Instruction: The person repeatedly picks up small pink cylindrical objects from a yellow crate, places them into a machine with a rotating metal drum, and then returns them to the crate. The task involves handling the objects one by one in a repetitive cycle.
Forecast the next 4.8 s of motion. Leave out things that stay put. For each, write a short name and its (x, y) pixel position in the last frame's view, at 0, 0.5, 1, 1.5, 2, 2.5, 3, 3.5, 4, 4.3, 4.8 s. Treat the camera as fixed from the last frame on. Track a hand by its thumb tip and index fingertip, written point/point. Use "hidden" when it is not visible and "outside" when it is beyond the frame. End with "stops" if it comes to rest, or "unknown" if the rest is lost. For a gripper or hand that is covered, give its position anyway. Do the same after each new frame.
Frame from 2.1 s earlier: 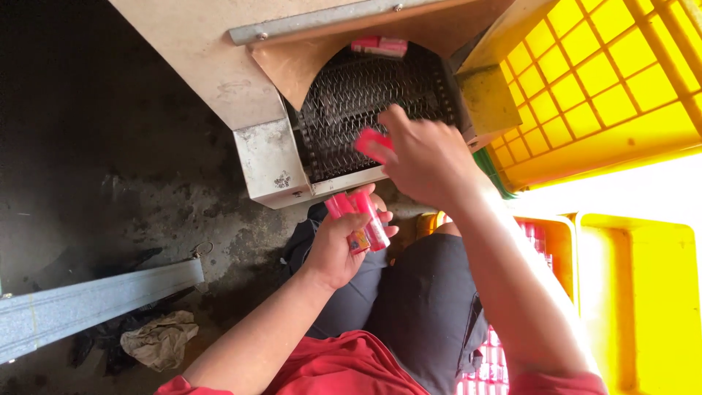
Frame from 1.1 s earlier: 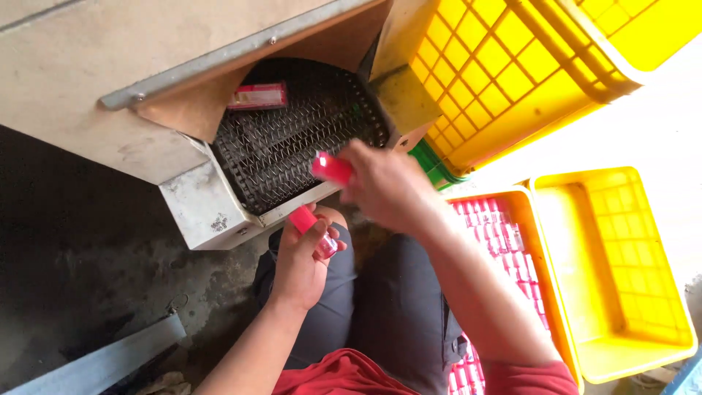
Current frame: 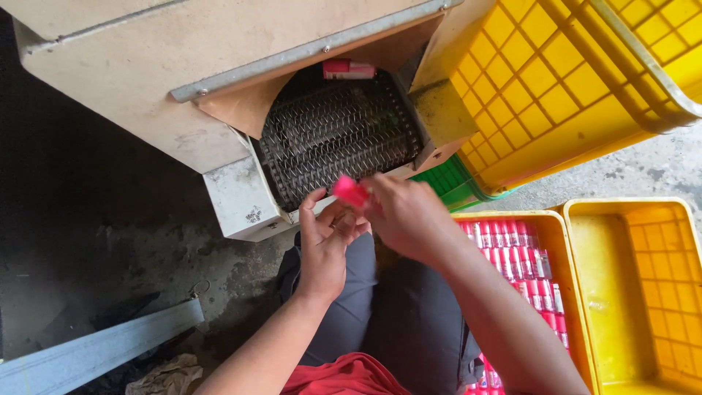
pink bottle: (353, 194) (322, 125) (306, 100) hidden hidden hidden hidden hidden hidden hidden hidden
bunch of pink bottles: hidden hidden hidden (469, 250) (460, 247) (464, 248) (457, 247) (489, 241) (424, 262) (384, 284) (383, 288)
left hand: (352, 212)/(327, 191) (375, 218)/(365, 199) (470, 245)/(460, 230) (455, 265)/(430, 254) (448, 257)/(416, 251) (460, 249)/(438, 248) (459, 251)/(451, 244) (485, 241)/(479, 231) (419, 256)/(413, 230) (381, 280)/(375, 246) (386, 286)/(371, 250)
right hand: (363, 215)/(373, 196) (353, 135)/(345, 117) (557, 253)/(557, 239) (497, 254)/(514, 245) (478, 249)/(501, 242) (470, 258)/(484, 249) (457, 254)/(457, 244) (497, 243)/(501, 231) (427, 265)/(448, 230) (389, 287)/(415, 251) (397, 305)/(421, 266)

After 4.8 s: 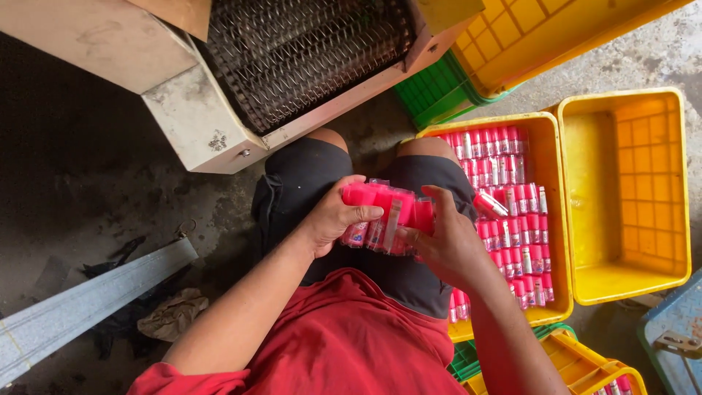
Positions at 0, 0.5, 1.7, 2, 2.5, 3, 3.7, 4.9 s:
bunch of pink bottles: (384, 217) (375, 220) (365, 208) (364, 214) (368, 216) (366, 212) (363, 213) (371, 207)
pink bottle: (423, 219) (422, 200) hidden hidden hidden hidden hidden hidden
pink bottle: hidden hidden hidden (393, 198) (289, 43) (267, 1) hidden hidden
pink bottle: hidden hidden hidden hidden (396, 223) (392, 218) (401, 157) outside
left hand: (388, 214)/(367, 178) (395, 215)/(370, 180) (383, 203)/(361, 177) (385, 209)/(359, 179) (361, 210)/(356, 183) (376, 204)/(353, 176) (380, 205)/(359, 179) (378, 204)/(368, 181)
right hand: (401, 234)/(427, 190) (411, 215)/(415, 167) (374, 223)/(392, 177) (388, 218)/(389, 173) (307, 43)/(298, 22) (377, 151)/(376, 117) (396, 177)/(391, 130) (378, 232)/(403, 184)

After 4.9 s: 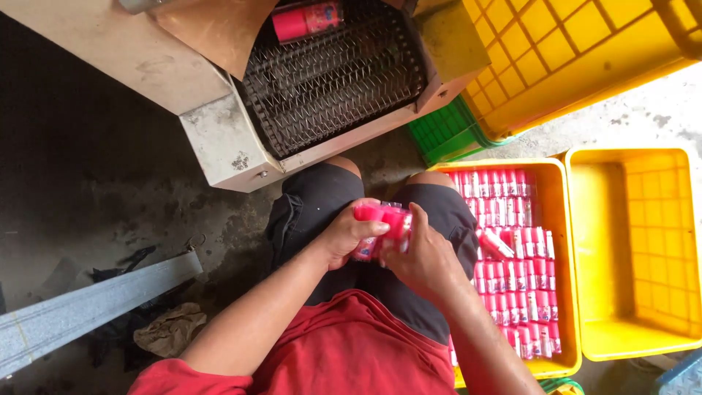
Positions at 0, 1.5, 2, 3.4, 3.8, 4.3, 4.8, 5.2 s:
bunch of pink bottles: (382, 228) (369, 218) (371, 218) (355, 218) (355, 219) (357, 217) (358, 213) (356, 211)
pink bottle: hidden (329, 66) (313, 31) hidden hidden hidden hidden hidden
pink bottle: hidden (366, 68) (346, 92) (286, 3) hidden hidden hidden hidden
pink bottle: hidden hidden hidden (377, 128) (327, 77) (324, 55) (324, 55) hidden
pink bottle: hidden hidden hidden hidden hidden hidden (377, 181) (341, 75)
left hand: (388, 227)/(379, 204) (353, 216)/(375, 193) (354, 208)/(372, 192) (340, 204)/(366, 186) (342, 209)/(372, 191) (347, 203)/(368, 189) (346, 197)/(364, 187) (338, 198)/(368, 182)
right hand: (387, 253)/(413, 209) (360, 106)/(364, 52) (366, 116)/(351, 78) (379, 154)/(366, 101) (350, 91)/(336, 62) (371, 210)/(377, 170) (377, 215)/(384, 159) (364, 86)/(348, 61)

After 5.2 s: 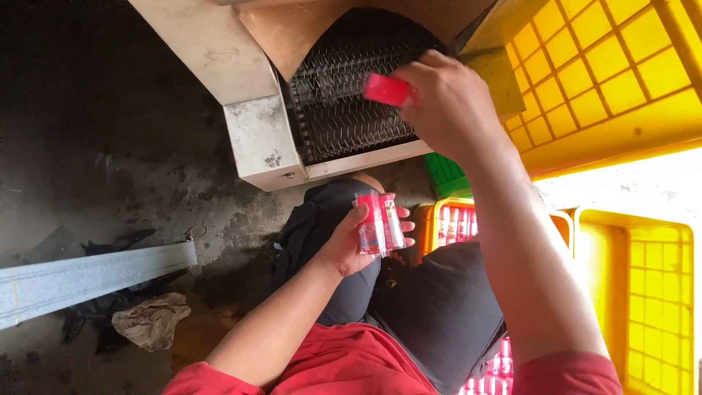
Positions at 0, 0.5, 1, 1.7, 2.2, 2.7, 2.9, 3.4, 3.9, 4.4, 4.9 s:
pink bottle: (389, 90) (371, 64) (371, 64) hidden hidden hidden hidden hidden hidden hidden hidden
pink bottle: hidden hidden (402, 190) (378, 81) (369, 33) hidden hidden hidden hidden hidden hidden
pink bottle: hidden hidden hidden hidden (403, 208) (394, 103) (364, 81) (371, 26) (371, 26) hidden hidden
pink bottle: hidden hidden hidden hidden hidden (386, 225) (390, 224) (397, 221) (393, 163) (362, 74) (343, 27)
left hand: (364, 207)/(392, 196) (367, 200)/(389, 194) (385, 204)/(393, 199) (387, 227)/(391, 208) (396, 219)/(397, 197) (387, 219)/(392, 194) (384, 220)/(394, 195) (386, 217)/(387, 197) (393, 218)/(387, 196) (394, 221)/(393, 195) (460, 236)/(452, 222)
right hand: (409, 104)/(397, 78) (377, 189)/(405, 160) (401, 222)/(413, 167) (398, 107)/(387, 66) (392, 240)/(397, 184) (402, 137)/(390, 92) (397, 88)/(373, 38) (402, 205)/(408, 176) (422, 185)/(418, 166) (411, 89)/(398, 58) (553, 262)/(556, 246)

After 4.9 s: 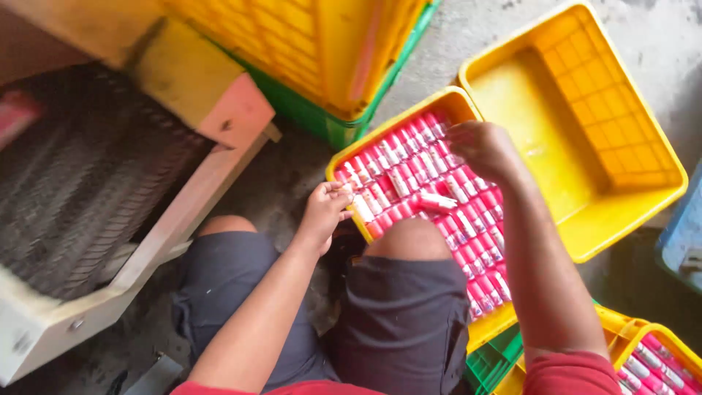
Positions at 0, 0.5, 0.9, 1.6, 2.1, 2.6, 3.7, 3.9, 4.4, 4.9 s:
bunch of pink bottles: (389, 151) (383, 156) (379, 157) (366, 156) (366, 159) (365, 164) (297, 292) (295, 316) (299, 308) (303, 303)
pink bottles: hidden hidden hidden hidden hidden hidden hidden hidden (362, 287) (374, 305)
left hand: (352, 197)/(342, 184) (369, 182)/(331, 191) (361, 175)/(332, 186) (371, 158)/(359, 166) (375, 162)/(367, 162) (369, 170)/(362, 167) (287, 309)/(284, 279) (287, 333)/(280, 298) (298, 317)/(287, 288) (300, 310)/(289, 280)
right hand: (454, 155)/(449, 136) (415, 143)/(428, 128) (405, 138)/(422, 126) (378, 163)/(385, 149) (376, 165)/(381, 151) (381, 170)/(382, 156) (299, 325)/(317, 256) (295, 342)/(323, 293) (339, 325)/(351, 272) (357, 347)/(364, 282)

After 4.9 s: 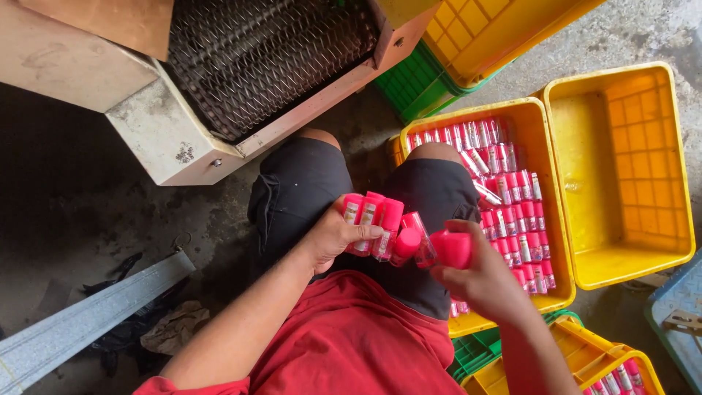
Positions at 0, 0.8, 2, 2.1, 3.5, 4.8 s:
pink bottles: (451, 250) (449, 240) (242, 43) (240, 45) (241, 22) hidden
pink bottle: hidden hidden (409, 236) (410, 234) (415, 234) (248, 46)
left hand: (385, 231)/(373, 206) (393, 239)/(382, 211) (371, 235)/(373, 222) (372, 235)/(375, 219) (373, 235)/(378, 221) (372, 230)/(372, 219)
right hand: (431, 277)/(447, 228) (415, 250)/(461, 215) (255, 44)/(237, 23) (256, 43)/(235, 23) (387, 145)/(375, 106) (290, 71)/outside

